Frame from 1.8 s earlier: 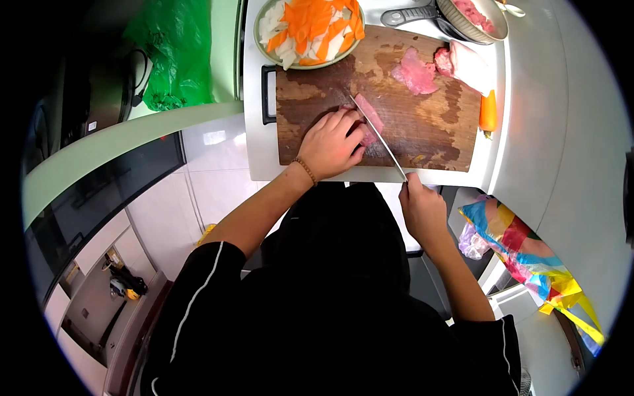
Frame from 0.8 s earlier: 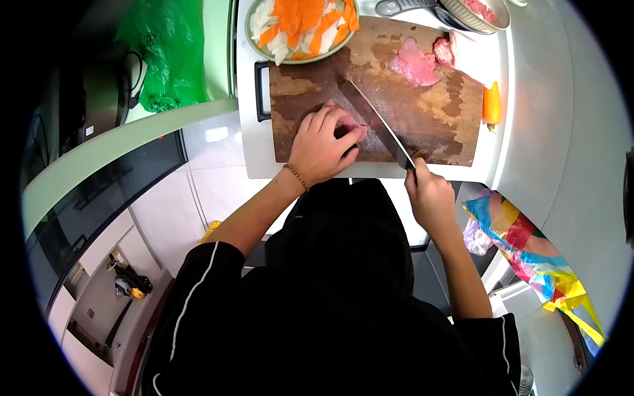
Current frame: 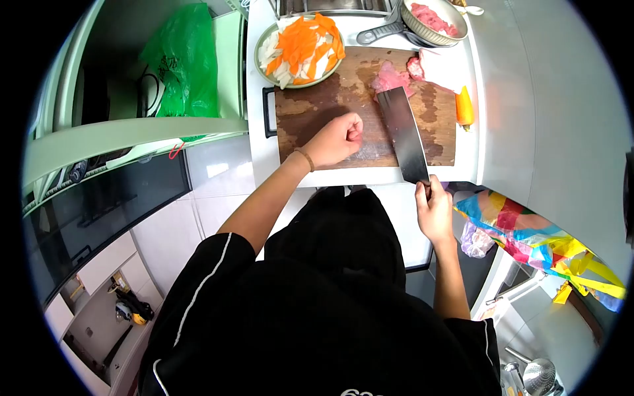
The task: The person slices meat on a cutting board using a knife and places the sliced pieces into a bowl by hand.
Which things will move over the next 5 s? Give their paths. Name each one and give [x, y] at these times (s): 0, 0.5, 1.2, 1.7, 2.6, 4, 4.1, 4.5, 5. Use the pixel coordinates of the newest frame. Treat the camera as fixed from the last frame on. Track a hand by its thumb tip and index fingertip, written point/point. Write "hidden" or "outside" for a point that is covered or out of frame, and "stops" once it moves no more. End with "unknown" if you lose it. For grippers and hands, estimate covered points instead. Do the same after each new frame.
steel cleaver: [405, 141] [415, 142] [382, 158] [387, 137] [383, 136] [344, 138] [350, 137] [435, 145] [398, 141]
thin pink meat strip: [384, 107] [383, 107] [383, 107] [383, 107] [383, 107] [383, 107] [383, 107] [388, 110] [355, 119]
left hand: [357, 144]/[356, 136] [341, 137]/[336, 132] [363, 164]/[368, 140] [348, 155]/[354, 143] [339, 155]/[344, 146] [333, 154]/[339, 149] [337, 149]/[343, 145] [377, 103]/[393, 100] [355, 113]/[362, 98]
right hand: [420, 185]/[424, 188] [422, 184]/[425, 187] [393, 205]/[399, 207] [398, 183]/[404, 185] [393, 185]/[398, 184] [352, 183]/[358, 183] [363, 180]/[368, 180] [429, 187]/[425, 188] [398, 184]/[396, 185]

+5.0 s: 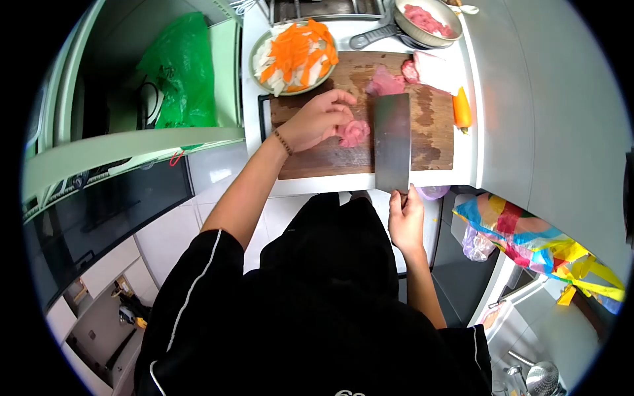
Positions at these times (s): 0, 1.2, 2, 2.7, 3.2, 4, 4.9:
steel cleaver: [393, 147] [385, 145] [372, 148] [374, 134] [348, 143] [339, 152] [349, 144]
small pink meat slice: [354, 136] [354, 136] [354, 136] [354, 136] [354, 136] [354, 136] [339, 114]
left hand: [348, 119]/[355, 104] [356, 154]/[339, 116] [337, 157]/[343, 142] [330, 151]/[334, 144] [332, 146]/[336, 141] [326, 145]/[326, 141] [356, 153]/[346, 113]
right hand: [394, 190]/[391, 191] [391, 185]/[393, 187] [380, 195]/[386, 193] [373, 183]/[379, 185] [352, 189]/[357, 190] [344, 198]/[350, 197] [349, 181]/[349, 183]

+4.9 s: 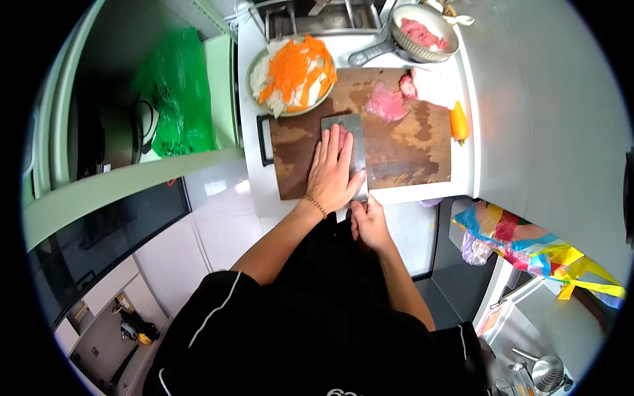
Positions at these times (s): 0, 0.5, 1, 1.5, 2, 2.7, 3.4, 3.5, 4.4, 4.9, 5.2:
steel cleaver: [351, 163] [500, 82] [507, 72] [489, 163] [458, 165] [453, 164] [452, 168] [452, 167] [446, 171] [442, 172] [433, 164]
small pink meat slice: [341, 137] [446, 41] [443, 33] hidden hidden hidden hidden hidden hidden hidden hidden
thin pink meat strip: [341, 141] [441, 38] [438, 31] hidden hidden hidden hidden hidden hidden hidden hidden
wide pink meat slice: [387, 102] [387, 102] [387, 102] [392, 106] [389, 107] [399, 98] [391, 109] [391, 104] [385, 131] [392, 133] [393, 133]
left hand: [358, 173]/[347, 133] [448, 14]/[439, 8] [439, 43]/[428, 32] [387, 115]/[381, 94] [382, 106]/[375, 91] [395, 93]/[392, 92] [395, 95]/[392, 85] [395, 92]/[391, 84] [370, 136]/[364, 122] [388, 137]/[388, 127] [385, 138]/[383, 131]
right hand: [352, 201]/[351, 202] [501, 121]/[495, 124] [510, 109]/[508, 119] [486, 205]/[483, 208] [459, 203]/[458, 208] [456, 202]/[456, 205] [456, 204]/[455, 208] [455, 203]/[455, 208] [451, 206]/[452, 211] [447, 208]/[449, 210] [443, 201]/[445, 203]

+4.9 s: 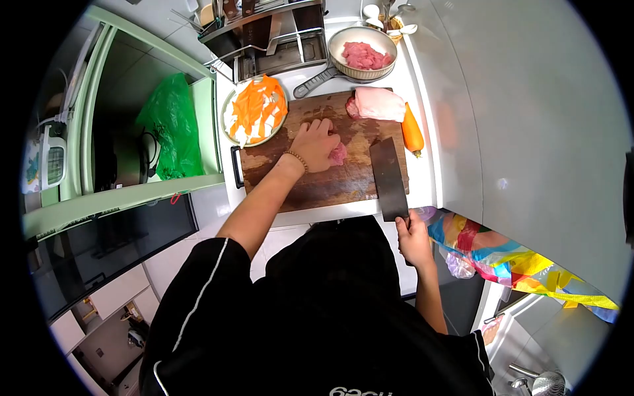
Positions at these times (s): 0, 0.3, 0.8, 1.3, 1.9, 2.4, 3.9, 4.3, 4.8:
steel cleaver: [390, 184] [376, 177] [390, 163] [360, 161] [354, 173] [358, 172] stops
wide pink meat slice: [336, 152] [333, 152] [324, 152] [292, 174] [318, 171] [311, 168] [320, 163] [317, 159] [319, 155]
left hand: [333, 156]/[331, 148] [326, 158]/[322, 152] [323, 147]/[318, 150] [287, 161]/[286, 163] [318, 170]/[312, 160] [296, 163]/[295, 156] [320, 159]/[316, 154] [308, 163]/[303, 151] [322, 164]/[319, 157]
right hand: [397, 219]/[401, 222] [388, 212]/[393, 215] [396, 201]/[401, 201] [374, 194]/[380, 191] [364, 208]/[366, 210] [369, 206]/[373, 208] [375, 202]/[381, 202] stops

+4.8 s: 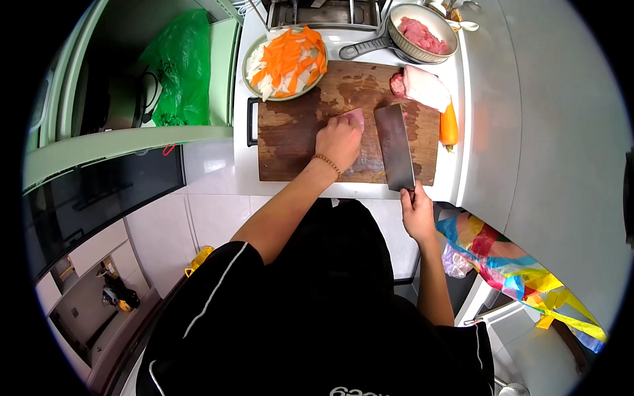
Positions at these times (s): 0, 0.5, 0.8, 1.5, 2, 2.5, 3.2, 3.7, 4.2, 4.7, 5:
steel cleaver: [395, 151] [396, 152] [396, 151] [397, 151] [385, 157] [356, 153] [360, 151] [392, 143] [422, 144] [405, 154] [420, 163]
wide pink meat slice: [350, 126] [350, 125] [350, 126] [350, 130] [351, 135] [351, 135] [351, 135] [345, 132] [351, 140] [336, 142] [340, 143]
left hand: [354, 136]/[351, 128] [360, 132]/[355, 127] [362, 133]/[354, 133] [375, 164]/[369, 150] [336, 187]/[338, 176] [345, 149]/[346, 142] [345, 147]/[344, 141] [343, 145]/[342, 141] [353, 146]/[347, 140] [320, 141]/[311, 142] [368, 142]/[367, 135]
right hand: [403, 190]/[408, 192] [404, 189]/[408, 191] [404, 188]/[406, 189] [405, 188]/[408, 189] [391, 200]/[395, 201] [355, 198]/[361, 200] [358, 193]/[363, 192] [389, 185]/[394, 187] [413, 187]/[410, 191] [402, 197]/[400, 199] [422, 209]/[426, 196]

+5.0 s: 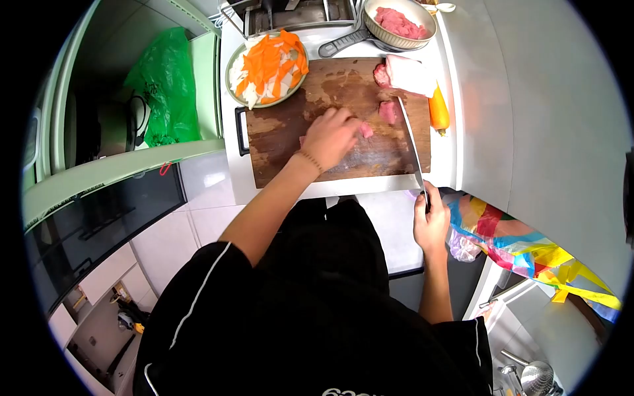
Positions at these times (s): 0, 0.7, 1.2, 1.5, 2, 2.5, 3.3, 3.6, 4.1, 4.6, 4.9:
steel cleaver: [413, 150] [422, 155] [407, 155] [408, 156] [387, 154] [395, 153] [382, 153] [381, 150] [383, 147] [386, 147] [377, 150]
thin pink meat strip: [364, 130] [344, 121] [335, 120] [336, 118] [336, 127] [335, 134] [332, 137] [328, 139] [327, 141] [323, 141] [333, 139]
left hand: [358, 136]/[356, 130] [343, 129]/[335, 129] [327, 125]/[321, 120] [330, 116]/[328, 115] [333, 128]/[328, 129] [338, 135]/[327, 128] [319, 146]/[316, 138] [317, 165]/[319, 156] [314, 148]/[305, 145] [307, 144]/[300, 143] [313, 142]/[312, 132]
right hand: [421, 196]/[423, 183] [418, 202]/[423, 190] [407, 204]/[412, 192] [408, 205]/[412, 193] [399, 196]/[400, 190] [400, 196]/[397, 194] [393, 195]/[391, 192] [398, 191]/[396, 187] [402, 186]/[400, 183] [404, 186]/[402, 181] [387, 191]/[391, 188]

